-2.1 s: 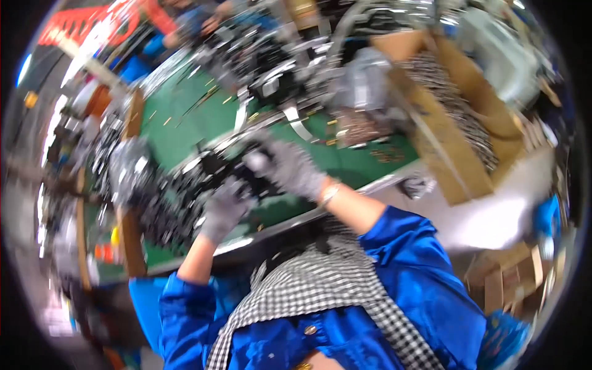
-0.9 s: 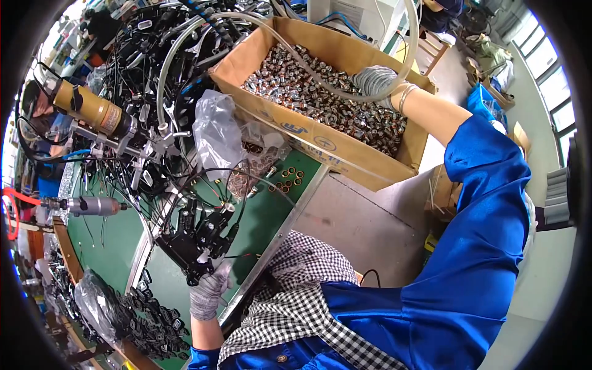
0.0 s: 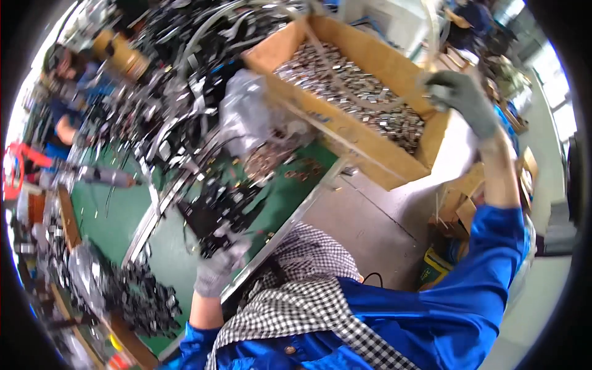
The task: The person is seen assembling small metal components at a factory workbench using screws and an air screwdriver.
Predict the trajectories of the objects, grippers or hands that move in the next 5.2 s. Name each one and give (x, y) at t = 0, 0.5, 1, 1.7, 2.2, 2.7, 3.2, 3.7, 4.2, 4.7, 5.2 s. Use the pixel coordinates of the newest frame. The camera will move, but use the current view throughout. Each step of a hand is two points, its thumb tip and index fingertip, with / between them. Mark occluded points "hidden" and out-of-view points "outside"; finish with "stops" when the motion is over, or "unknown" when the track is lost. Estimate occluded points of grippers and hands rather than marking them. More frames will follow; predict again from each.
bunch of black brake lever assemblies: (215, 215) (219, 231) (207, 236) (198, 231) (198, 223) (208, 219) (211, 223) (222, 233) (226, 256) stops
silver bolt with copper washers: (433, 92) (257, 198) (245, 203) (234, 184) (259, 175) (269, 173) (268, 174) (276, 184) (299, 226) (308, 220) (295, 217)
silver bolt with copper washers: hidden hidden hidden hidden hidden hidden hidden (219, 179) (189, 216) (198, 220) (204, 213)
left hand: (238, 248)/(234, 230) (235, 267)/(236, 250) (222, 272)/(212, 245) (205, 251)/(193, 232) (192, 235)/(201, 219) (222, 234)/(213, 217) (200, 238)/(211, 218) (221, 249)/(217, 233) (216, 263)/(217, 246) (232, 274)/(227, 244) (210, 263)/(206, 226)
right hand: (431, 94)/(426, 88) (269, 197)/(260, 183) (254, 206)/(242, 187) (241, 176)/(245, 167) (291, 184)/(292, 177) (384, 86)/(382, 81) (382, 80)/(386, 81) (247, 183)/(230, 150) (198, 214)/(181, 203) (206, 222)/(197, 204) (215, 207)/(191, 196)

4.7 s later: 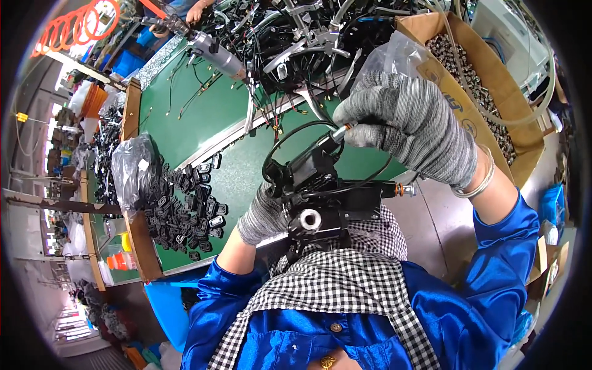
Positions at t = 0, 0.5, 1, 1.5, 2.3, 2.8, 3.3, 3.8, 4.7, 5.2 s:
bunch of black brake lever assemblies: (319, 196) (320, 194) (325, 183) (325, 142) (258, 135) (286, 162) (311, 190) (313, 192) (320, 185) (315, 179)
silver bolt with copper washers: (405, 190) (400, 179) (401, 167) (401, 132) (302, 93) (352, 132) (383, 174) (393, 181) (395, 185) (381, 173)
silver bolt with copper washers: (340, 132) (340, 131) (349, 118) hidden hidden hidden hidden hidden hidden hidden
silver bolt with copper washers: hidden hidden hidden hidden hidden hidden (308, 130) (323, 131) (340, 133) (325, 127)
left hand: (309, 215)/(314, 184) (298, 193)/(303, 156) (310, 193)/(308, 166) (301, 159)/(308, 138) (276, 159)/(284, 161) (285, 183)/(280, 160) (299, 208)/(301, 178) (299, 203)/(304, 172) (278, 155)/(320, 155) (294, 176)/(306, 158)
right hand: (353, 136)/(345, 117) (354, 130)/(334, 109) (354, 107)/(337, 102) (356, 71)/(363, 102) (344, 135)/(350, 123) (411, 108)/(410, 96) (321, 134)/(311, 118) (327, 133)/(326, 112) (418, 63)/(411, 49) (466, 75)/(465, 74)

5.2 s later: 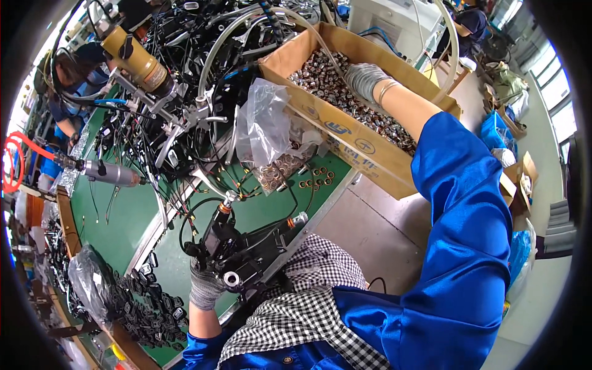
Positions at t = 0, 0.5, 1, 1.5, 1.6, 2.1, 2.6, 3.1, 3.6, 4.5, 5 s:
bunch of black brake lever assemblies: (239, 252) (234, 233) (215, 241) (222, 248) (221, 247) (220, 251) (215, 253) (212, 253) (210, 253) (203, 253) (130, 277)
silver bolt with copper washers: (297, 220) (286, 189) (276, 205) (264, 222) (262, 221) hidden hidden hidden (244, 218) hidden hidden
silver bolt with copper washers: (228, 201) (217, 179) (195, 190) (209, 201) (209, 201) (207, 204) (201, 201) (197, 201) (192, 203) hidden hidden
silver bolt with copper washers: hidden hidden (195, 271) (200, 270) (199, 266) (204, 268) (196, 268) (209, 257) (225, 220) (219, 230) hidden
left hand: (218, 258)/(224, 235) (229, 255)/(223, 234) (212, 266)/(207, 266) (216, 275)/(206, 270) (216, 275)/(205, 270) (213, 278)/(206, 269) (208, 278)/(202, 273) (203, 276)/(196, 260) (202, 277)/(193, 265) (199, 285)/(187, 281) (140, 296)/(133, 290)
right hand: (354, 80)/(354, 79) (354, 51)/(343, 50) (208, 270)/(189, 260) (209, 270)/(191, 258) (207, 270)/(193, 254) (198, 263)/(198, 251) (208, 265)/(189, 256) (206, 254)/(203, 235) (192, 248)/(207, 236) (167, 265)/(198, 256) (134, 268)/(170, 264)

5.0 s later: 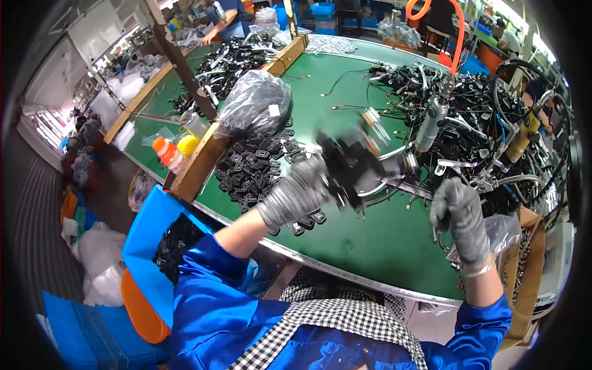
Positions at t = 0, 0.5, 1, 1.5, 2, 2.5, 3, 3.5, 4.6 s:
bunch of black brake lever assemblies: (352, 166) (304, 64) (312, 70) stops
black brake assembly with silver lever: hidden hidden hidden (390, 181) (393, 203) (391, 240) (389, 241) (401, 253) (406, 266)
black brake assembly with silver lever: hidden hidden hidden hidden (396, 166) (388, 213) (386, 206) (402, 244) (402, 244)
black brake assembly with silver lever: hidden hidden hidden hidden hidden (391, 150) (391, 150) (391, 150) (386, 217)
left hand: (337, 183)/(333, 170) (310, 79)/(299, 75) (338, 74)/(330, 59) (422, 136)/(420, 130) (412, 164)/(407, 152) (381, 220)/(383, 199) (364, 214)/(372, 197) (381, 185)/(381, 181) (360, 219)/(359, 210)
right hand: (433, 197)/(433, 225) (396, 270)/(401, 274) (389, 284)/(397, 291) (395, 263)/(402, 265) (395, 205)/(412, 195) (405, 243)/(389, 241) (401, 258)/(405, 247) (401, 261)/(418, 238) (387, 219)/(391, 198)

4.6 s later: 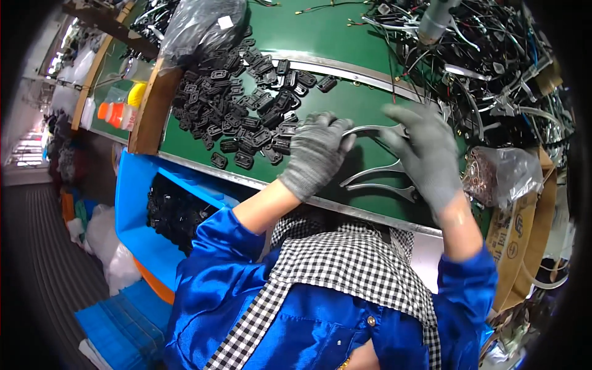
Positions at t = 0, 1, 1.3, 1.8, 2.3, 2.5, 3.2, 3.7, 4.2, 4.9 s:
black brake assembly with silver lever: (388, 132) (390, 134) (390, 134) (390, 134) (390, 134) (390, 134) (390, 134) (390, 134) (402, 130) (399, 129)
black reservoir cap: (327, 83) (359, 100) (374, 110) (394, 126) (414, 114) (426, 126) (446, 153) (459, 139) (435, 120) (430, 123)
left hand: (354, 136)/(352, 123) (276, 70)/(270, 61) (293, 82)/(294, 73) (257, 58)/(254, 52) (387, 117)/(397, 102) (411, 130)/(418, 115) (433, 149)/(435, 136) (426, 138)/(428, 124) (413, 105)/(417, 94) (405, 118)/(403, 111)
right hand: (391, 137)/(395, 109) (367, 95)/(362, 91) (386, 106)/(379, 102) (401, 121)/(395, 108) (421, 107)/(410, 99) (431, 126)/(425, 114) (460, 158)/(457, 148) (458, 139)/(457, 134) (445, 120)/(444, 119) (436, 123)/(437, 121)

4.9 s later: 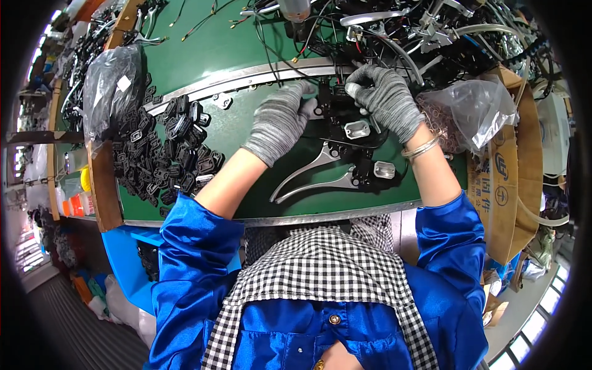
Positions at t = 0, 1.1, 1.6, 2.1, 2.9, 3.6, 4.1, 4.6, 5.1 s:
black reservoir cap: (222, 101) (227, 114) (247, 124) (348, 117) (359, 157) (364, 128) (359, 117) (360, 124) (356, 130)
left hand: (311, 100)/(307, 93) (144, 128)/(137, 128) (203, 124)/(192, 105) (352, 127)/(348, 99) (356, 164)/(358, 141) (329, 143)/(326, 129) (345, 139)/(340, 128) (345, 129)/(336, 114) (348, 151)/(335, 128)
right hand: (348, 89)/(351, 85) (232, 112)/(230, 98) (257, 115)/(254, 108) (362, 110)/(352, 98) (369, 169)/(376, 151) (372, 120)/(368, 115) (368, 112)/(360, 107) (363, 113)/(367, 110) (364, 120)/(368, 116)

